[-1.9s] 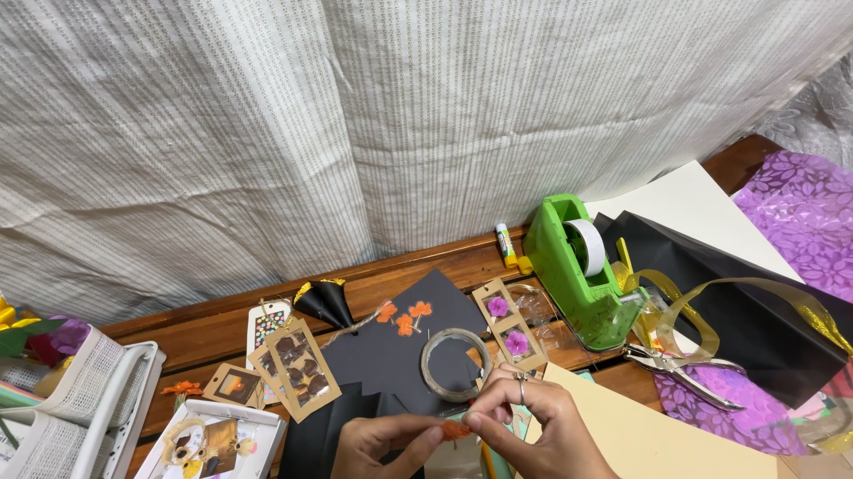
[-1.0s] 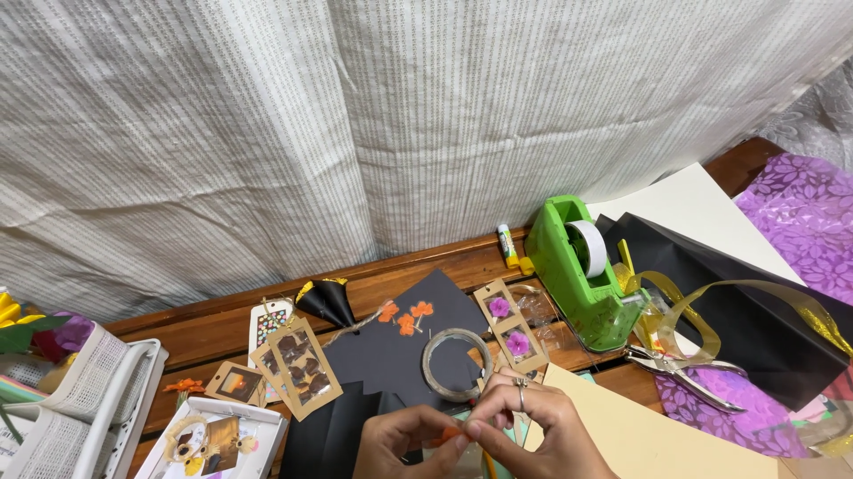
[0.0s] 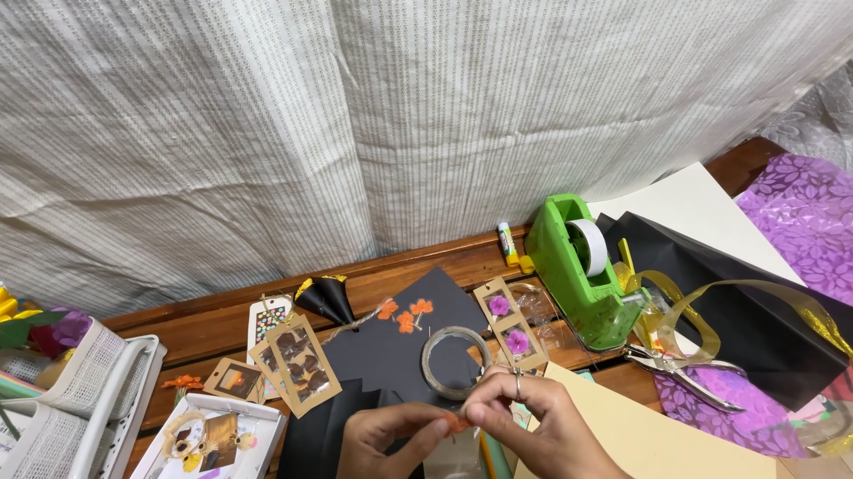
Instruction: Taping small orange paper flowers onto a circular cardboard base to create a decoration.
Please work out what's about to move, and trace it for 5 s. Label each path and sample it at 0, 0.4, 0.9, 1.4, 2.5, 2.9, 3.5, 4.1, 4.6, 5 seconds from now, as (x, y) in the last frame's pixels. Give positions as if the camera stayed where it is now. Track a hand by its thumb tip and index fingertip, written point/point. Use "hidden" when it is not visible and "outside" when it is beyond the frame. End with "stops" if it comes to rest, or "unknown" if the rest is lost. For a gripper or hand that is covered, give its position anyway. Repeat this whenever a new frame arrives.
small orange flower with stem: (457, 424) (455, 421) (453, 418) (454, 417) (454, 409) (452, 346) (447, 333) stops
wide roll of clear packing tape: (453, 459) (452, 461) (450, 458) (450, 460) (443, 441) (447, 401) (446, 395) stops
left hand: (444, 418)/(457, 418) (441, 414)/(456, 414) (442, 414)/(452, 410) (442, 414)/(452, 408) (439, 410)/(452, 393) (444, 351)/(456, 341) (437, 332)/(448, 324) stops
right hand: (476, 394)/(465, 420) (455, 421)/(448, 399) (464, 405)/(452, 396) (446, 423)/(444, 410) (450, 418)/(446, 401) (452, 363)/(444, 340) (456, 363)/(449, 328) (441, 352)/(437, 341) (435, 343)/(435, 344) (438, 352)/(436, 345)

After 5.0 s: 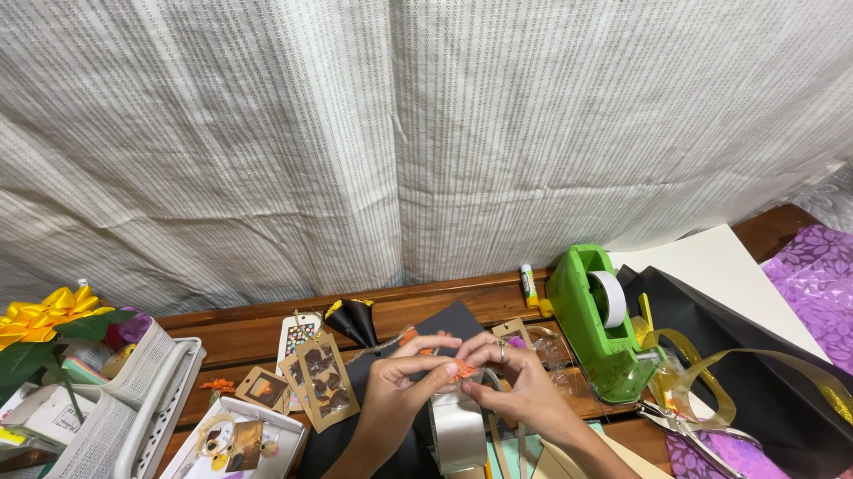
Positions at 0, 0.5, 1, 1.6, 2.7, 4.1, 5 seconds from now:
small orange flower with stem: (464, 370) (476, 358) (469, 354) (470, 358) (462, 353) stops
left hand: (455, 366)/(465, 363) (469, 354)/(477, 348) (463, 349)/(473, 348) (462, 353)/(474, 352) (453, 346)/(472, 346) (450, 333)/(472, 337) (454, 335)/(473, 334)
right hand: (459, 384)/(458, 377) (472, 379)/(461, 364) (462, 373)/(462, 369) (483, 353)/(478, 356) (483, 347)/(476, 354) (504, 337)/(480, 340) (471, 355)/(469, 307)

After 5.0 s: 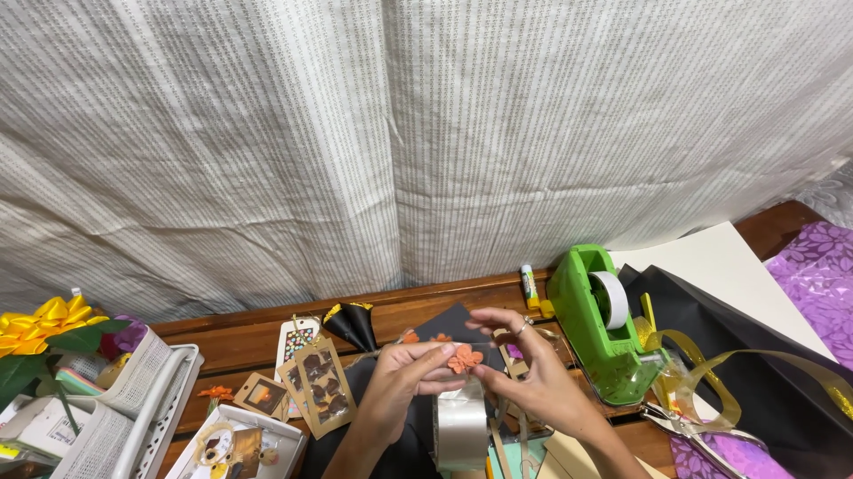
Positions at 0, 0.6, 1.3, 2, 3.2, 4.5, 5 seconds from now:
right hand: (472, 368)/(469, 316) (472, 364)/(471, 313) (459, 372)/(471, 308) (458, 371)/(472, 309) (483, 359)/(489, 291) (488, 347)/(477, 332) (487, 380)/(465, 368)

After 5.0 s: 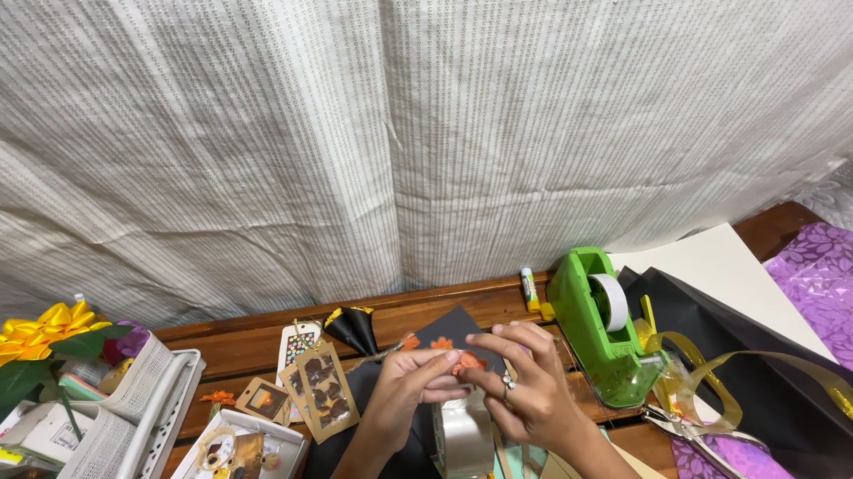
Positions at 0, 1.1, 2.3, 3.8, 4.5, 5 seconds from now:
right hand: (486, 384)/(464, 372) (483, 384)/(457, 368) (511, 361)/(474, 350) (482, 366)/(475, 314) (490, 360)/(481, 309) (473, 373)/(471, 314)

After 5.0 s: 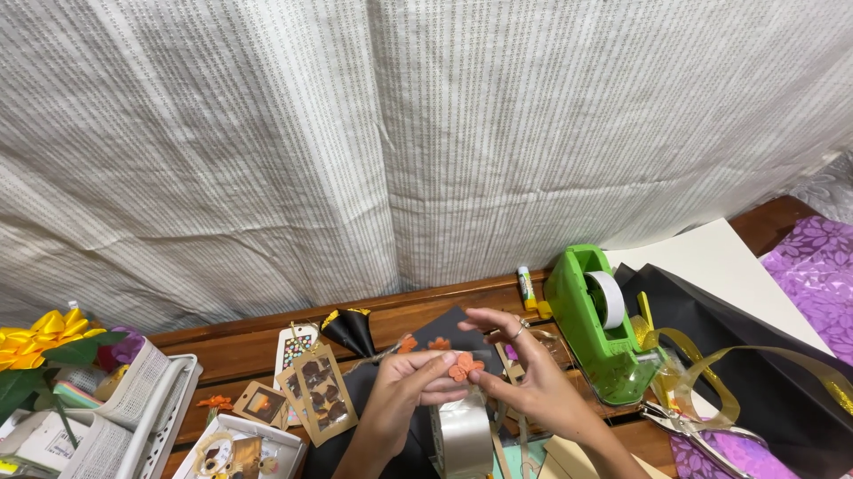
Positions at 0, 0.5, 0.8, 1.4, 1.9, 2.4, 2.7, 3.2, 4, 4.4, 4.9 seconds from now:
small orange flower with stem: (465, 367) (468, 369) (467, 369) (467, 369) (466, 368) (464, 368) (461, 367) (465, 376) (455, 339) (459, 328) (466, 324)
wide roll of clear packing tape: (462, 435) (463, 436) (463, 437) (463, 437) (462, 436) (462, 435) (459, 433) (456, 432) (456, 419) (461, 416) (464, 427)
left hand: (453, 355)/(473, 352) (455, 356)/(476, 355) (454, 355)/(475, 357) (455, 356)/(475, 358) (454, 355)/(473, 355) (454, 355)/(472, 353) (452, 356)/(471, 353) (450, 375)/(470, 368) (455, 406)/(472, 365) (474, 409)/(475, 361) (479, 440)/(462, 339)
right hand: (467, 373)/(465, 314) (471, 378)/(469, 314) (466, 383)/(463, 317) (468, 385)/(460, 318) (473, 400)/(460, 323) (476, 396)/(458, 335) (484, 363)/(467, 358) (480, 371)/(478, 373) (471, 328)/(472, 333) (476, 315)/(476, 321) (482, 312)/(481, 316)

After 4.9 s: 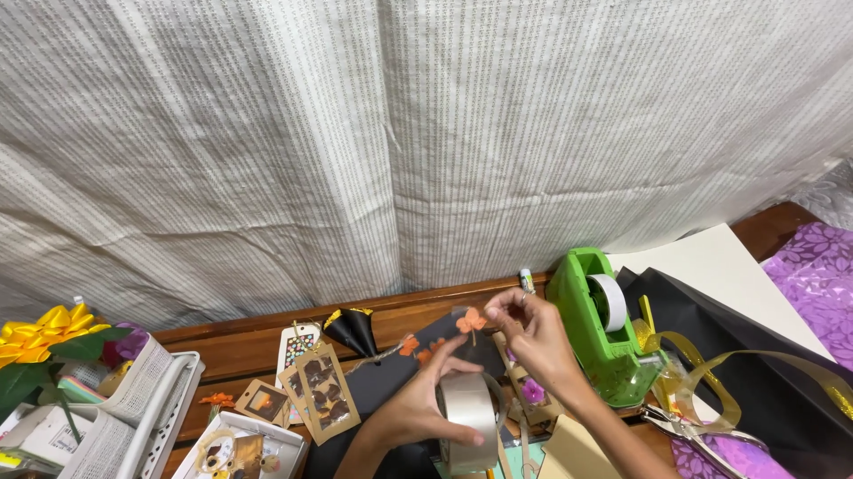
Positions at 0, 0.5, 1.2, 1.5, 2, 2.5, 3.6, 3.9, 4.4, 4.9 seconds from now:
small orange flower with stem: (471, 322) (472, 309) (469, 337) (465, 335) (485, 381) (481, 397) (446, 364) (434, 346) (425, 333) (422, 326)
wide roll of clear packing tape: (468, 423) (473, 427) (472, 435) (467, 440) (475, 449) (477, 468) (449, 451) (439, 448) (427, 450) (422, 454)
left hand: (484, 436)/(466, 338) (473, 436)/(465, 339) (456, 373)/(486, 360) (454, 365)/(487, 358) (467, 405)/(504, 402) (466, 425)/(498, 413) (434, 396)/(469, 380) (419, 376)/(463, 367) (404, 357)/(448, 346) (400, 359)/(439, 354)
right hand: (487, 310)/(486, 314) (489, 297)/(488, 301) (485, 323)/(484, 327) (483, 322)/(482, 326) (508, 376)/(508, 379) (501, 381)/(500, 386) (464, 351)/(465, 355) (446, 330)/(450, 336) (441, 322)/(441, 325) (435, 315)/(437, 318)

